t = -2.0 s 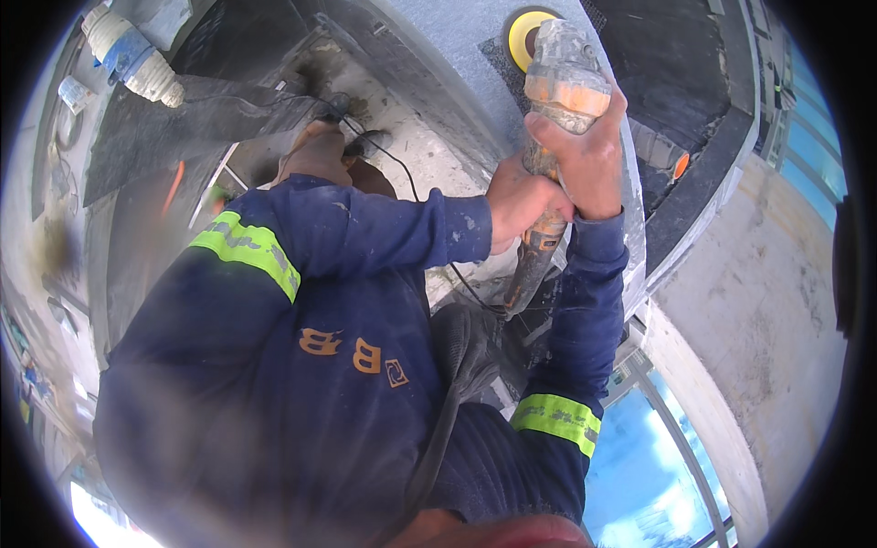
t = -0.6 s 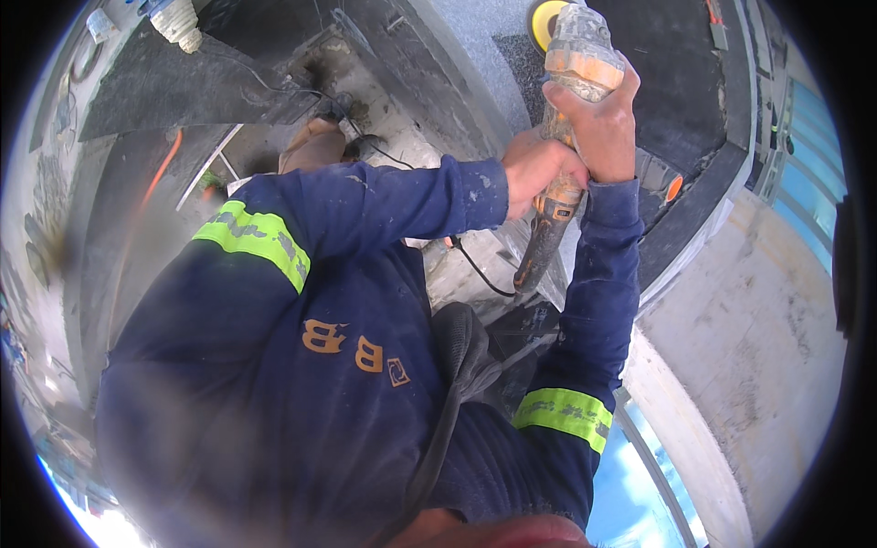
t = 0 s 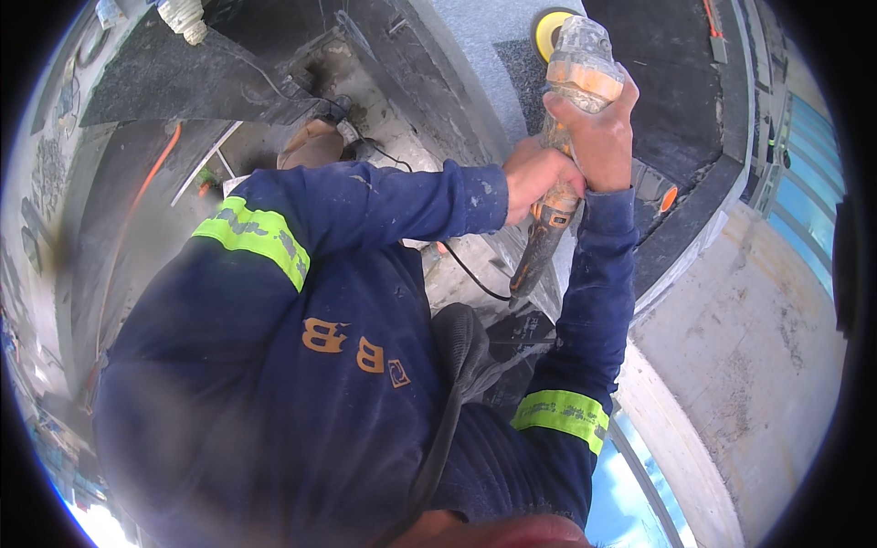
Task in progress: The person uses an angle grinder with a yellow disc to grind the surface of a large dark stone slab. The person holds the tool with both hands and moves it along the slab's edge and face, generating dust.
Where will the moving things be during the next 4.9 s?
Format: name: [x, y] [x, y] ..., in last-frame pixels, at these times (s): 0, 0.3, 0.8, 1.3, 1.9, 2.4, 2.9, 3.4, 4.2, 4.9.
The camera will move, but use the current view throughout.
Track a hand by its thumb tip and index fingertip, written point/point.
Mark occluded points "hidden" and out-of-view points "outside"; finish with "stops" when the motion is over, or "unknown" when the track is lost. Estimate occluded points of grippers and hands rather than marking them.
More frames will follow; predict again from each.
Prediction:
angle grinder with yellow disc: [570, 121] [557, 126] [551, 134] [535, 141] [590, 135] [546, 142] [540, 145] [583, 141] [586, 136] [587, 134]
left hand: [575, 191]/[582, 168] [569, 196]/[576, 177] [563, 203]/[568, 183] [551, 214]/[559, 189] [600, 188]/[600, 182] [562, 209]/[563, 189] [551, 215]/[557, 191] [580, 207]/[583, 192] stops
right hand: [546, 99]/[604, 74] [538, 110]/[601, 74] [528, 119]/[597, 77] [516, 128]/[587, 82] [580, 115]/[627, 103] [528, 128]/[592, 86] [525, 126]/[597, 90] [567, 121]/[632, 102] [566, 112]/[626, 100] [564, 113]/[628, 96]

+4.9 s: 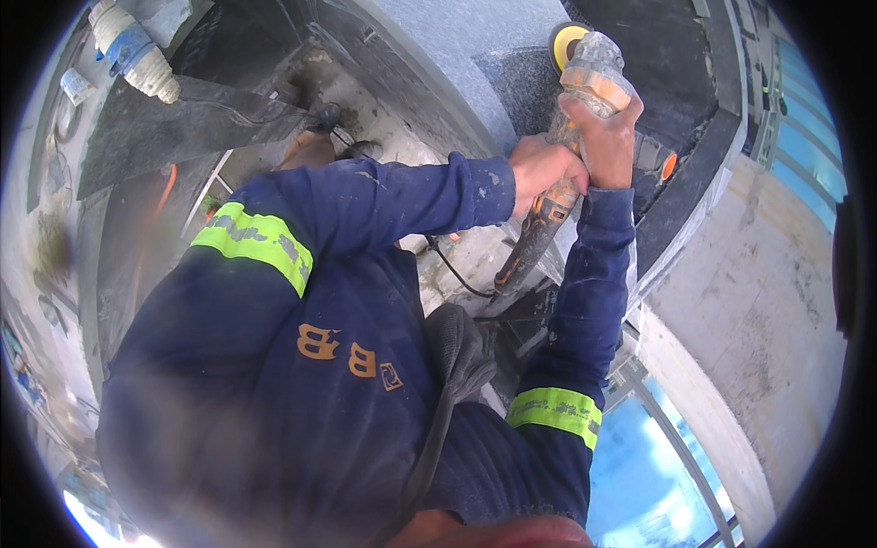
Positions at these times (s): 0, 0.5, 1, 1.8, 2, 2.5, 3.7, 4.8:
angle grinder with yellow disc: [575, 123] [572, 125] [566, 129] [587, 135] [567, 138] [588, 130] [592, 134] [502, 152]
left hand: [577, 194]/[580, 175] [573, 189]/[577, 177] [573, 197]/[577, 177] [594, 189]/[595, 182] [571, 204]/[575, 183] [589, 188]/[591, 170] [592, 198]/[593, 179] [522, 227]/[535, 195]
right hand: [550, 105]/[612, 76] [551, 111]/[608, 71] [547, 112]/[612, 81] [575, 111]/[608, 95] [544, 119]/[606, 88] [569, 107]/[628, 78] [576, 113]/[627, 97] [493, 146]/[564, 96]

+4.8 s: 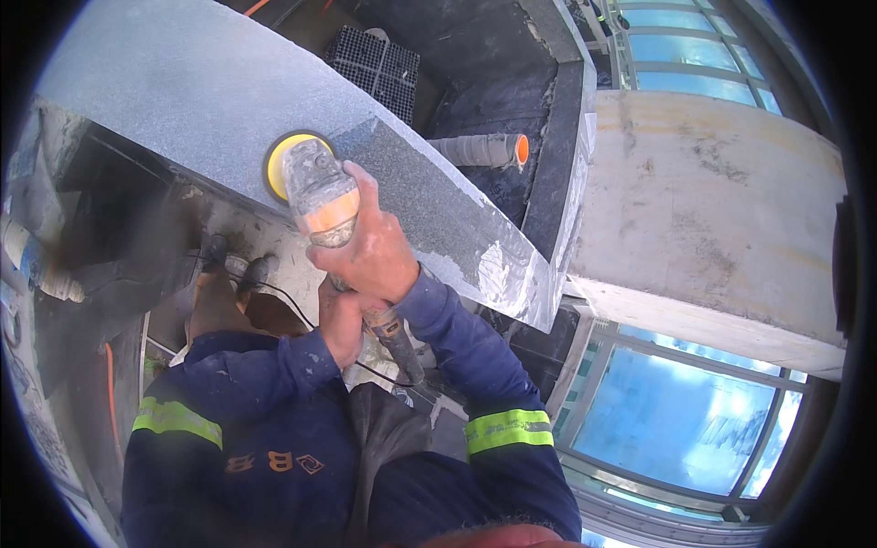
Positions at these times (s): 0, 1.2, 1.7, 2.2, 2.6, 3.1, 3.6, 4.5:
angle grinder with yellow disc: [336, 240] [390, 188] [379, 210] [405, 180] [415, 176] [416, 167] [414, 169] [363, 244]
left hand: [384, 293]/[386, 258] [410, 256]/[407, 224] [410, 261]/[402, 232] [429, 227]/[429, 209] [433, 228]/[435, 212] [435, 220]/[436, 208] [430, 220]/[433, 208] [398, 288]/[389, 253]
right hand: [325, 240]/[366, 162] [359, 182]/[415, 129] [356, 201]/[406, 141] [388, 168]/[437, 127] [396, 163]/[449, 130] [398, 158]/[440, 123] [395, 154]/[448, 120] [342, 234]/[382, 162]

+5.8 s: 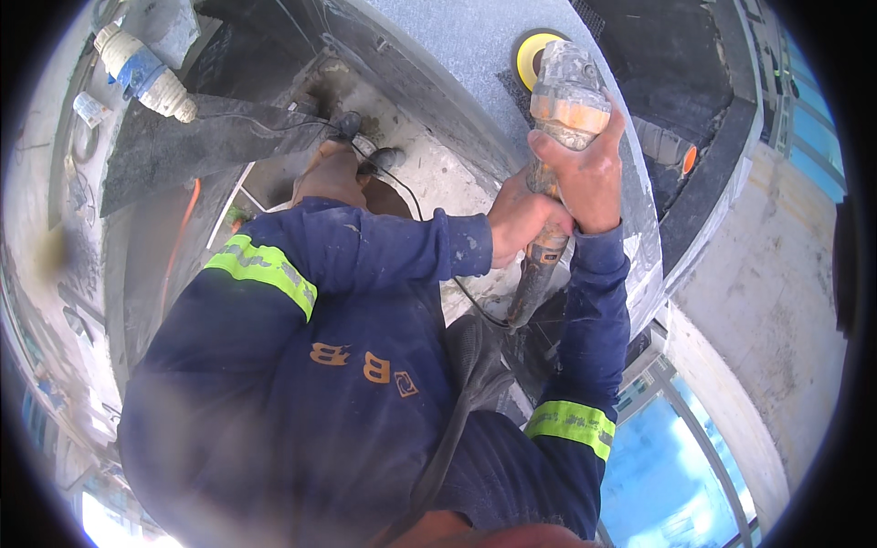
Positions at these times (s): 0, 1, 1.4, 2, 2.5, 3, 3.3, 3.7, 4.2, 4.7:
angle grinder with yellow disc: [558, 152] [591, 144] [571, 158] [606, 141] [563, 155] [567, 147] [584, 144] [584, 138] [580, 149] [564, 149]
left hand: [563, 232]/[567, 194] [597, 210]/[600, 186] [583, 226]/[583, 196] [610, 200]/[611, 185] [580, 222]/[582, 194] [580, 215]/[582, 189] [593, 200]/[597, 181] [589, 204]/[592, 186] [571, 218]/[577, 196] [565, 220]/[572, 194]
right hand: [532, 137]/[602, 96] [574, 122]/[634, 99] [555, 140]/[618, 101] [592, 118]/[646, 104] [549, 139]/[613, 99] [551, 130]/[615, 95] [569, 119]/[631, 97] [569, 115]/[633, 97] [556, 124]/[623, 98] [539, 130]/[609, 95]

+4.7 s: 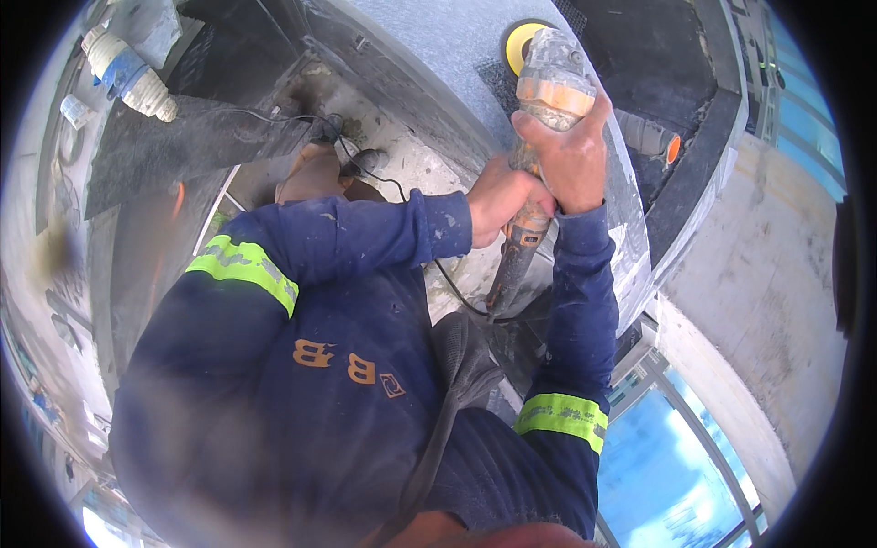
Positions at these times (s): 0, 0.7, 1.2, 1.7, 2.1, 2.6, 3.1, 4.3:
angle grinder with yellow disc: [543, 137] [525, 160] [566, 141] [541, 151] [558, 141] [588, 130] [600, 120] [572, 139]
left hand: [546, 208]/[552, 183] [538, 224]/[539, 189] [577, 204]/[581, 189] [560, 220]/[559, 193] [568, 207]/[569, 185] [600, 182]/[602, 173] [604, 175]/[605, 171] [581, 203]/[582, 179]
right hand: [515, 118]/[586, 82] [503, 140]/[575, 89] [547, 123]/[594, 89] [521, 140]/[586, 94] [537, 126]/[601, 87] [576, 107]/[627, 90] [580, 97]/[633, 85] [551, 121]/[611, 86]

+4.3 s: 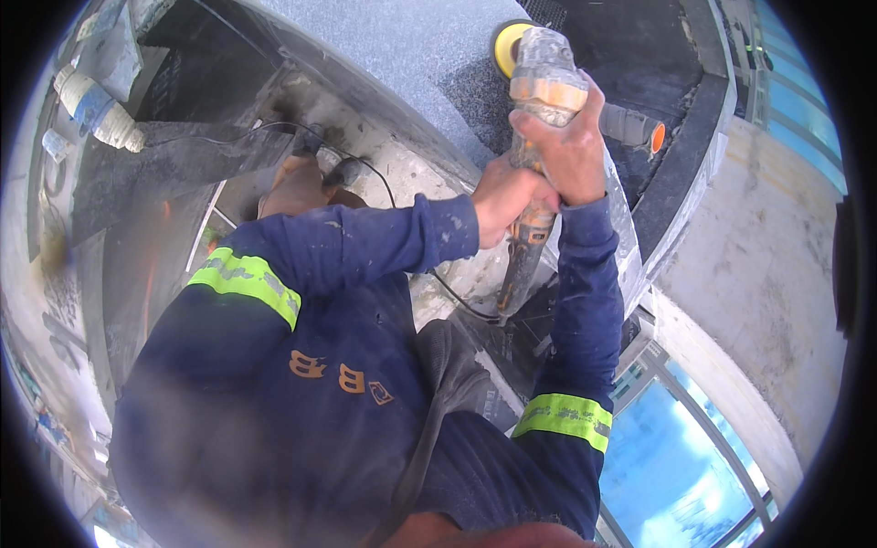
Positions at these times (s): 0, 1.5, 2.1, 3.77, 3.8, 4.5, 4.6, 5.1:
angle grinder with yellow disc: [539, 134] [498, 161] [511, 135] [530, 139] [532, 129] [534, 132] [517, 147] [522, 142]
left hand: [552, 203]/[554, 176] [510, 234]/[513, 194] [521, 220]/[526, 184] [542, 214]/[548, 189] [541, 214]/[547, 189] [540, 213]/[546, 185] stops
right hand: [513, 117]/[578, 74] [466, 144]/[537, 85] [477, 122]/[552, 73] [497, 127]/[564, 76] [496, 127]/[560, 70] [501, 122]/[571, 72] [494, 129]/[563, 76] [504, 131]/[565, 83]

